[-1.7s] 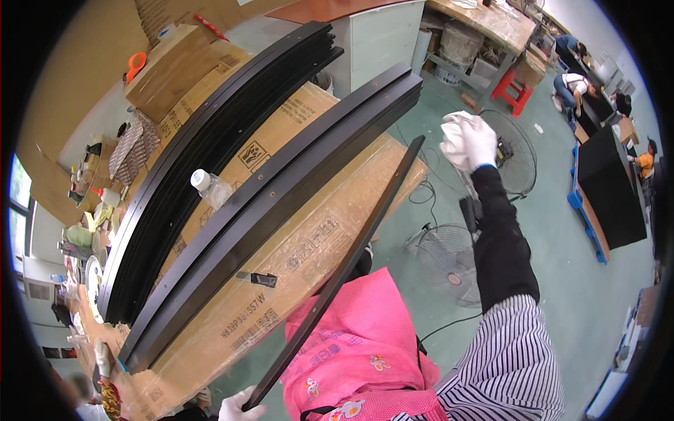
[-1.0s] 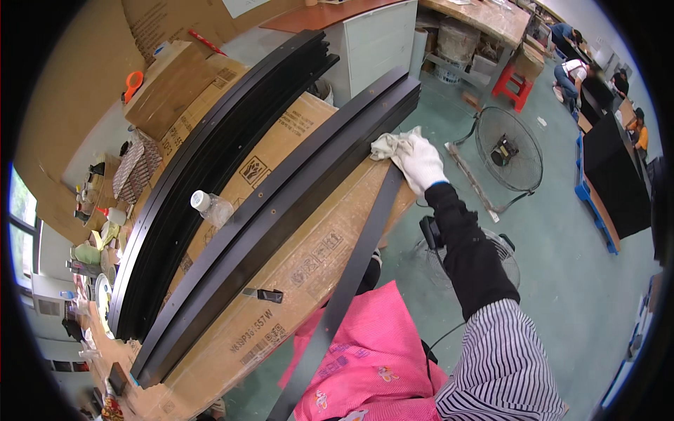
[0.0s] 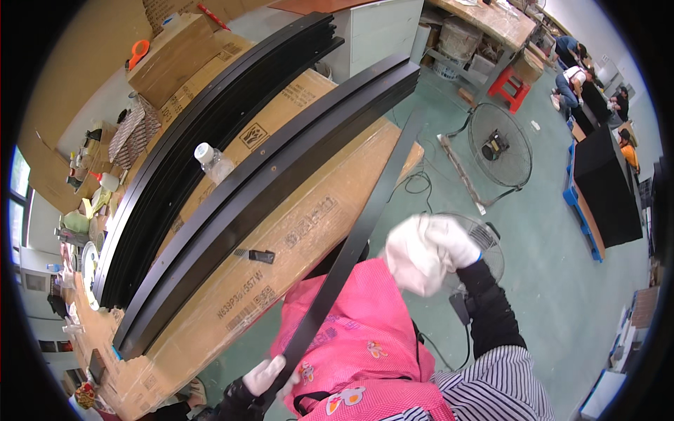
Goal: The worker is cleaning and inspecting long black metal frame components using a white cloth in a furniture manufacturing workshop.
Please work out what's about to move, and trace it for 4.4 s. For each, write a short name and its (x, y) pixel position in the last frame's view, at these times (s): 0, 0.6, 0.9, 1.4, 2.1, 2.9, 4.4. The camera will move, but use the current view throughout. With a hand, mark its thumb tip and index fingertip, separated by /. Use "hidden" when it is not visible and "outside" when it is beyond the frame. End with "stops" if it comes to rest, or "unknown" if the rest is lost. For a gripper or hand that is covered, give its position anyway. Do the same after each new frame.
long black metal strip: (348, 258) (352, 253) (351, 237) (356, 225) (308, 303) (289, 320) (264, 305)
white cleaning cloth: (414, 256) (325, 327) (378, 161) (299, 307) (309, 273) (300, 277) (302, 249)
left hand: (281, 358)/(296, 380) (298, 366)/(314, 379) (284, 365)/(274, 342) (285, 353)/(272, 335) (291, 354)/(275, 328) (232, 401)/(235, 396) (228, 361)/(204, 351)
right hand: (427, 232)/(416, 228) (310, 353)/(314, 344) (380, 167)/(386, 148) (310, 299)/(317, 286) (311, 264)/(327, 255) (303, 266)/(311, 261) (306, 243)/(309, 232)

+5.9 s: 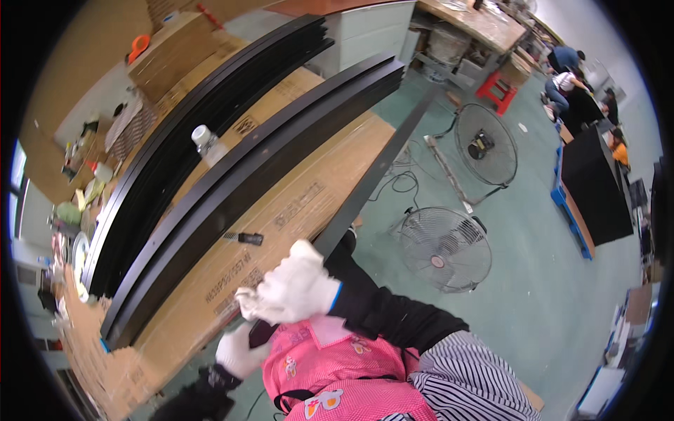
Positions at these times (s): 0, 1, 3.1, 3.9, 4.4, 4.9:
long black metal strip: (353, 205) (331, 260) (321, 248) (330, 259) (322, 272) (323, 277)
white cleaning cloth: (263, 299) (439, 112) (290, 123) stops
small black-handled blade: (244, 238) (244, 238) (397, 197) (405, 168) (364, 154) (351, 186)
left hand: (271, 345)/(259, 331) (268, 390)/(258, 383) (299, 367)/(282, 340) (307, 377)/(289, 352) (299, 392)/(280, 366) (299, 391)/(281, 369)
right hand: (268, 298)/(279, 290) (437, 111)/(437, 121) (394, 202)/(388, 194) (410, 176)/(405, 168) (368, 155)/(367, 152) (361, 190)/(356, 180)

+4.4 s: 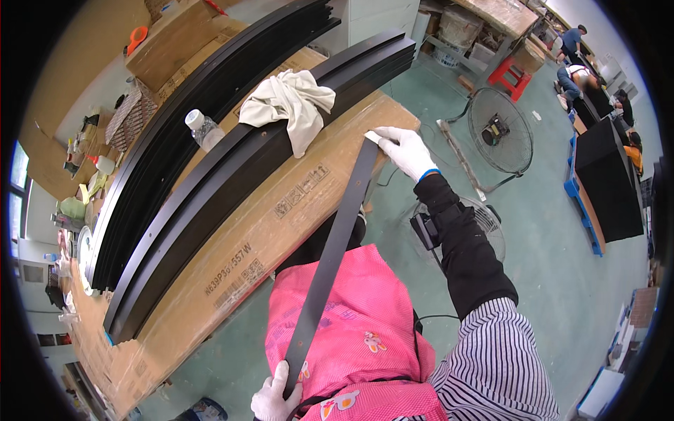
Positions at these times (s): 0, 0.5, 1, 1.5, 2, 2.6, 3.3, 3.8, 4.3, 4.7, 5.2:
long black metal strip: (329, 263) (329, 268) (328, 266) (325, 264) (315, 249) (323, 236) (345, 230) (341, 240) stops
small black-handled blade: (373, 137) (361, 171) (359, 176) (372, 145) (384, 146) (355, 179) (329, 298) (358, 204) (358, 210) stops
left hand: (301, 387)/(282, 360) (301, 386)/(283, 363) (296, 388)/(278, 362) (291, 385)/(272, 358) (283, 379)/(267, 353) (280, 371)/(270, 347) (318, 349)/(299, 317) (319, 357)/(297, 322) (322, 354)/(302, 322) unknown
right hand: (377, 139)/(377, 135) (370, 176)/(365, 165) (369, 181)/(364, 178) (378, 149)/(373, 143) (381, 124)/(368, 129) (351, 154)/(338, 165) (338, 301)/(333, 296) (365, 208)/(362, 200) (364, 216)/(361, 206) stops

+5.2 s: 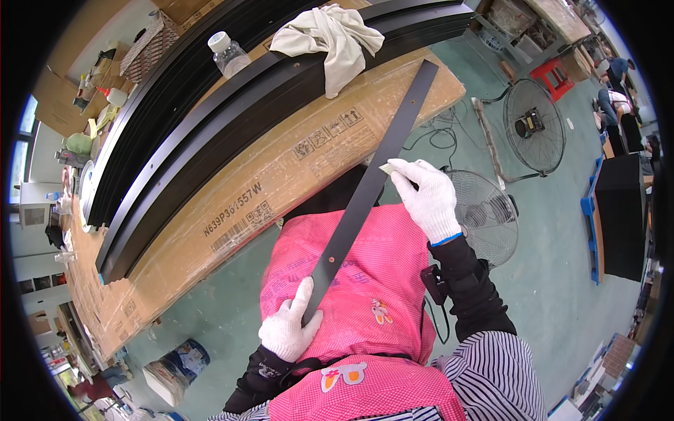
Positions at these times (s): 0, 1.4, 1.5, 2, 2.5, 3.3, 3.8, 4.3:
small black-handled blade: (388, 168) (373, 181) (367, 189) (372, 188) (376, 181) (375, 199) (388, 165) (389, 168)
right hand: (391, 175)/(393, 166) (381, 188)/(378, 176) (377, 195)/(373, 184) (382, 194)/(378, 183) (385, 190)/(382, 178) (382, 208)/(378, 197) (395, 175)/(391, 165) (397, 175)/(393, 164)

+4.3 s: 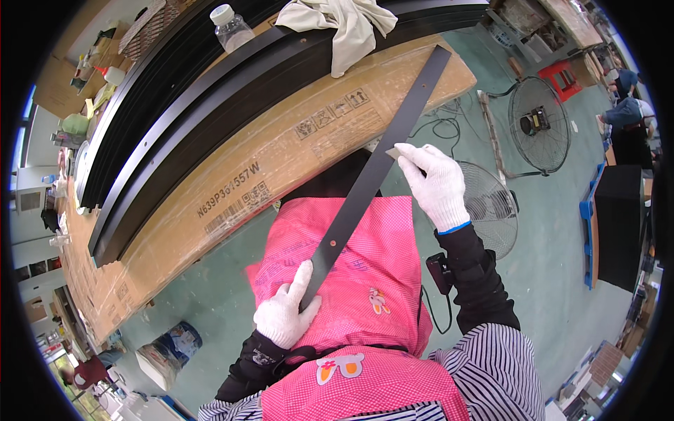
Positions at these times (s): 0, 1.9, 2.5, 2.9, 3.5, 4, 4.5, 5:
long black metal strip: (370, 181) (353, 217) (363, 213) (366, 213) (368, 212) (371, 212) (372, 212) (371, 217)
small black-handled blade: (394, 153) (425, 128) (349, 252) (402, 156) (388, 179) (405, 161) (394, 178) (380, 205)
left hand: (319, 304)/(302, 261) (298, 333)/(312, 304) (286, 342)/(296, 342) (289, 339)/(300, 345) (297, 341)/(305, 344) stops
right hand: (402, 161)/(399, 149) (424, 95)/(409, 95) (361, 261)/(350, 255) (410, 165)/(408, 150) (395, 186)/(392, 173) (410, 172)/(409, 157) (403, 187)/(400, 174) (391, 215)/(384, 200)

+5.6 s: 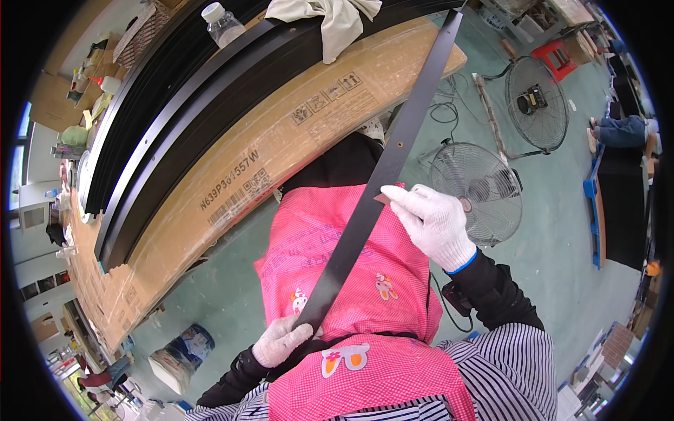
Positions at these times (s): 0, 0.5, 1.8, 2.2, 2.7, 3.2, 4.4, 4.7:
long black metal strip: (372, 201) (372, 202) (373, 202) (372, 202) (371, 213) (369, 221) (361, 212) (368, 208)
small black-handled blade: (383, 198) (383, 201) (383, 200) (384, 191) (357, 231) (352, 249) (371, 177) (348, 232)
right hand: (398, 207)/(389, 191) (397, 209)/(390, 195) (396, 209)/(388, 194) (398, 199)/(392, 181) (374, 238)/(358, 225) (364, 266)/(352, 250) (383, 196)/(377, 181) (369, 239)/(353, 228)

